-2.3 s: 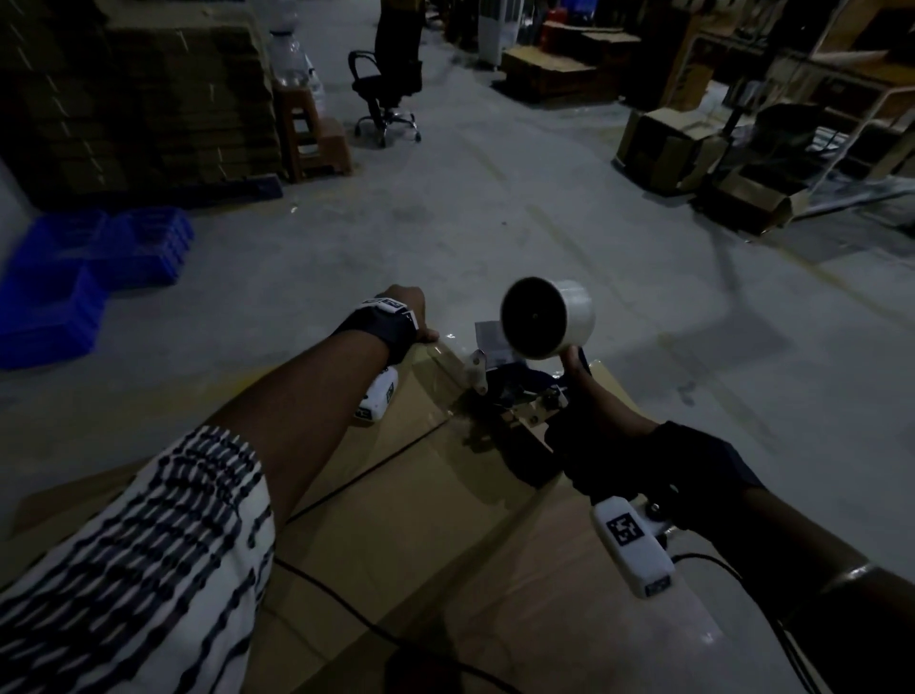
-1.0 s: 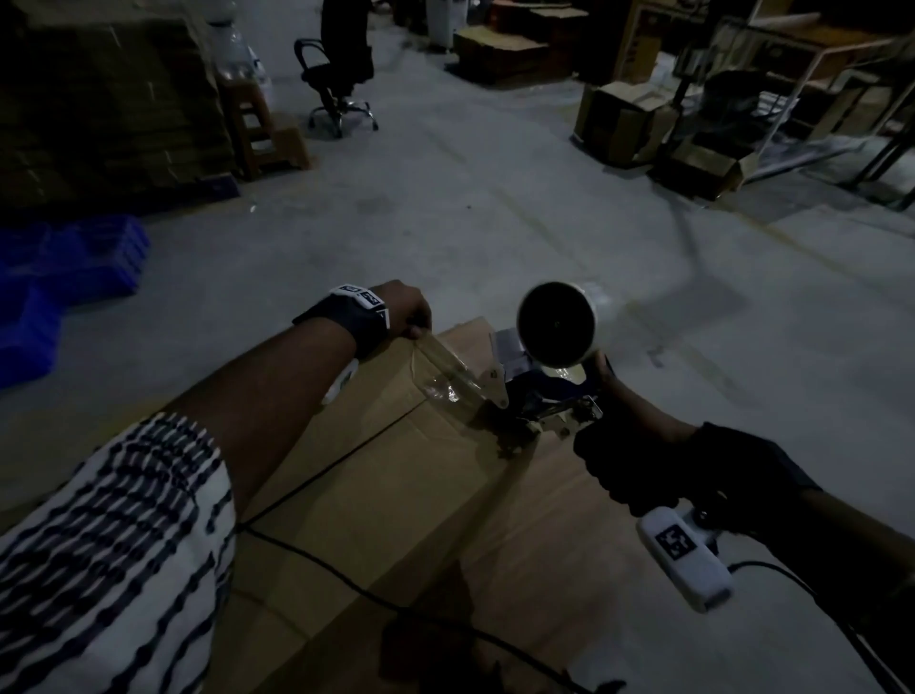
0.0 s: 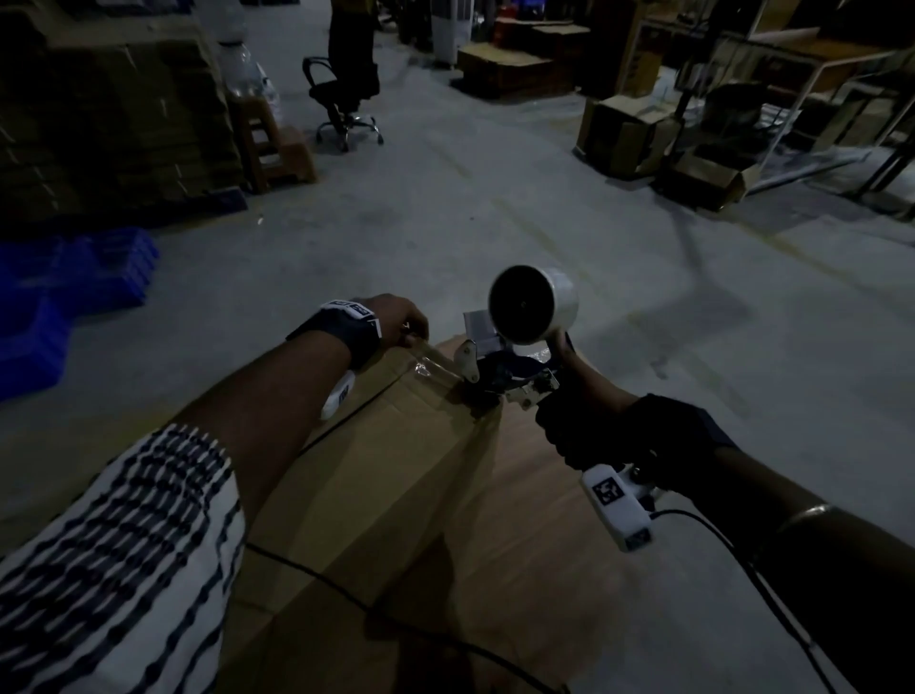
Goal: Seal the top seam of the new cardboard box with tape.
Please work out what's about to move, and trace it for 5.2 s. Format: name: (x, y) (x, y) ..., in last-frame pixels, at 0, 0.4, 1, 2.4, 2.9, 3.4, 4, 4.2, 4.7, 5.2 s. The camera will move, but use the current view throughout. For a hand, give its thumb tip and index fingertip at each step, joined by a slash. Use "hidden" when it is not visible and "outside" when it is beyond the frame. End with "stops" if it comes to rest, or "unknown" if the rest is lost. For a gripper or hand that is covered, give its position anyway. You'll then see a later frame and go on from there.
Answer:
handheld tape dispenser: (523, 366) (532, 384) (530, 383) (549, 411) (550, 407) (543, 417) (554, 427) (548, 426) (555, 417) (563, 413)
long brown cardboard box: (329, 486) (324, 477) (296, 473) (313, 481) (313, 475) (293, 468) (282, 443) (279, 442) (273, 461) (284, 461)
left hand: (412, 338)/(423, 336) (395, 334)/(408, 332) (440, 361)/(444, 353) (424, 347)/(431, 339) (424, 345)/(429, 338) (442, 346)/(461, 336) (492, 377)/(475, 376) stops
right hand: (549, 326)/(573, 406) (566, 343)/(586, 427) (562, 344)/(580, 426) (584, 379)/(585, 459) (591, 377)/(580, 460) (582, 389)/(547, 440) (594, 404)/(566, 468) (582, 403)/(563, 468) (591, 390)/(550, 441) (590, 382)/(578, 453)

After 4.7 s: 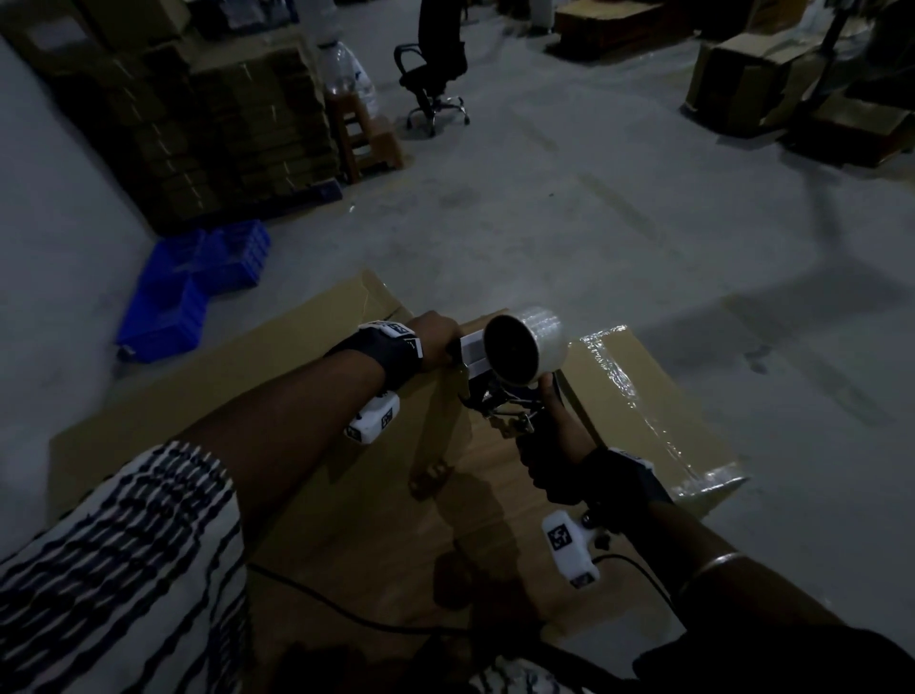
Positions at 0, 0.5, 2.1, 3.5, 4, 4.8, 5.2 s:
handheld tape dispenser: (513, 398) (514, 394) (520, 437) (482, 417) (500, 422) stops
long brown cardboard box: (250, 415) (255, 415) (246, 429) (157, 470) (152, 469) (183, 450) (194, 448)
left hand: (452, 357)/(443, 357) (457, 356)/(450, 355) (432, 344)/(437, 313) (385, 442)/(373, 381) (387, 442)/(370, 382) (361, 379)/(345, 333) (362, 379)/(348, 326)
right hand: (537, 372)/(513, 422) (539, 364)/(534, 436) (536, 412)/(548, 441) (413, 447)/(407, 437) (418, 462)/(406, 457) (381, 440)/(387, 431) (379, 409)/(368, 387)

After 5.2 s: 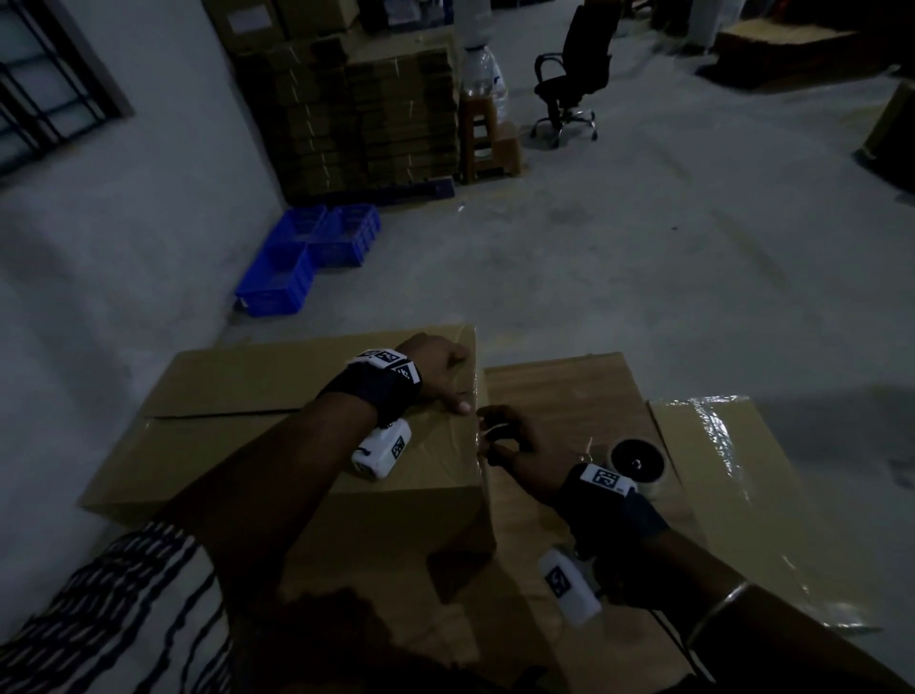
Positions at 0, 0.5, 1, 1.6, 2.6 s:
left hand: (469, 407)/(463, 346) (468, 367)/(465, 348) (467, 356)/(470, 318) (468, 356)/(478, 321) (421, 366)/(421, 328)
right hand: (482, 445)/(474, 418) (486, 393)/(472, 371) (492, 364)/(476, 339) (496, 365)/(483, 355) (473, 407)/(479, 378)

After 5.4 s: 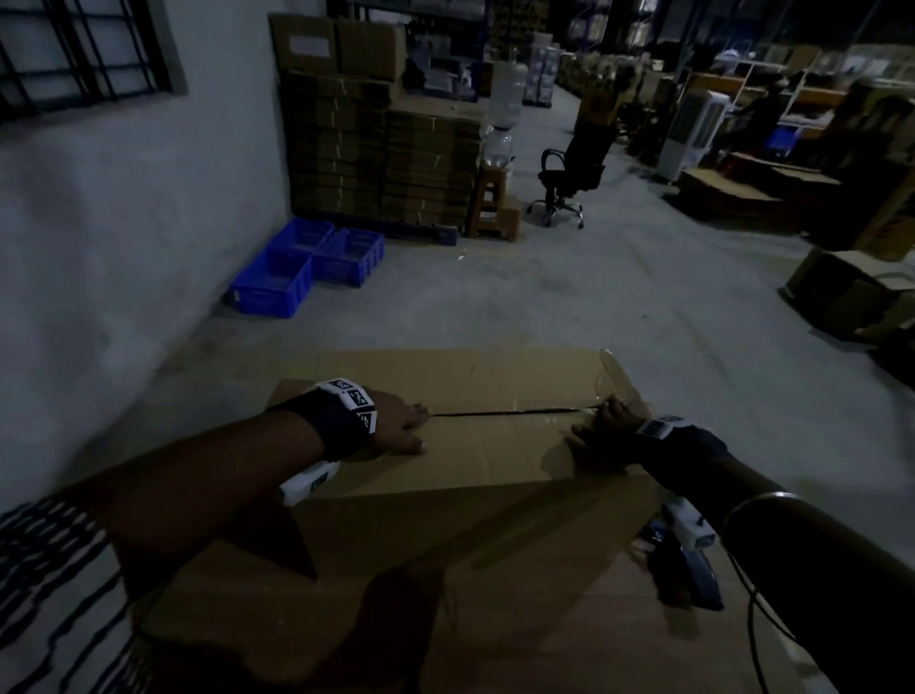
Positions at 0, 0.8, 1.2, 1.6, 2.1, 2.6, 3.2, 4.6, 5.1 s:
long brown cardboard box: (479, 444) (465, 445) (466, 444) (467, 443) (468, 442) (465, 441) (454, 441) (506, 432) (520, 435)
left hand: (425, 445)/(427, 405) (377, 457)/(381, 408) unknown
right hand: (567, 435)/(587, 412) (538, 421)/(561, 417) unknown

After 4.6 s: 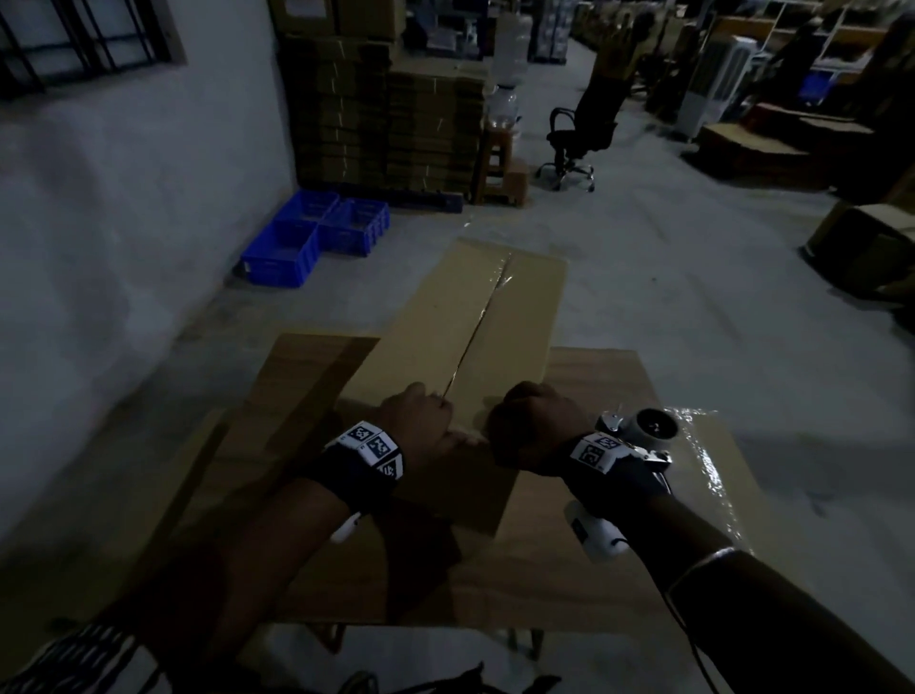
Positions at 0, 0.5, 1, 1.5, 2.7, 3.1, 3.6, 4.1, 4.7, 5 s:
long brown cardboard box: (465, 358) (479, 361) (483, 349) (481, 350) (466, 339) (455, 335) (445, 332) stops
left hand: (469, 436)/(442, 407) (500, 429)/(466, 401) (515, 422)/(474, 403) (514, 419)/(475, 393) (431, 404)/(435, 380) (394, 396)/(399, 368) (379, 399)/(379, 389) (383, 423)/(382, 417) (386, 398)/(379, 400) (389, 399)/(381, 405)
right hand: (493, 459)/(487, 435) (535, 444)/(536, 419) (553, 439)/(562, 406) (566, 437)/(562, 413) (486, 415)/(490, 414) (455, 405)/(455, 393) (429, 397)/(426, 396) stops

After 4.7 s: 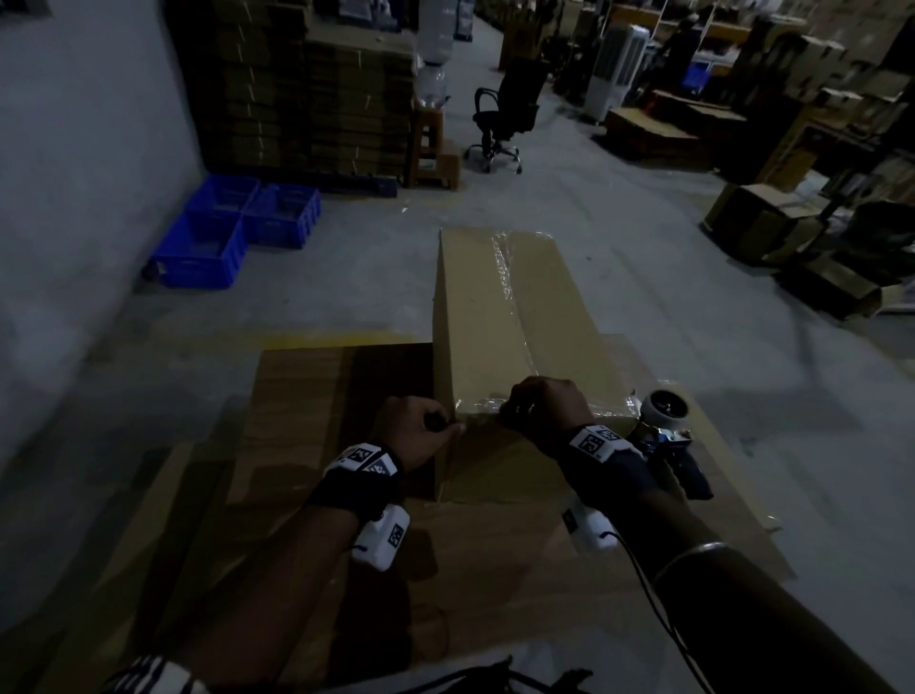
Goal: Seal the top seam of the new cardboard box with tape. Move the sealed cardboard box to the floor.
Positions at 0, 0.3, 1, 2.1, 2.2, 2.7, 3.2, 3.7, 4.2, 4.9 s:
long brown cardboard box: (518, 346) (517, 346) (520, 348) (532, 347) (532, 347) (567, 324) (746, 318) outside outside (798, 384)
left hand: (461, 422)/(450, 425) (463, 423)/(448, 429) (452, 450)/(438, 447) (488, 367)/(443, 377) (493, 368)/(447, 375) (516, 335)/(474, 329) (700, 324)/(635, 316) outside/(842, 368) (876, 386)/(808, 382) (799, 420)/(757, 421)
right hand: (504, 412)/(509, 415) (502, 412)/(506, 414) (502, 413)/(506, 414) (575, 376)/(609, 403) (574, 377)/(609, 400) (615, 352)/(646, 378) (801, 354)/(827, 384) outside outside (844, 424)/(852, 434)

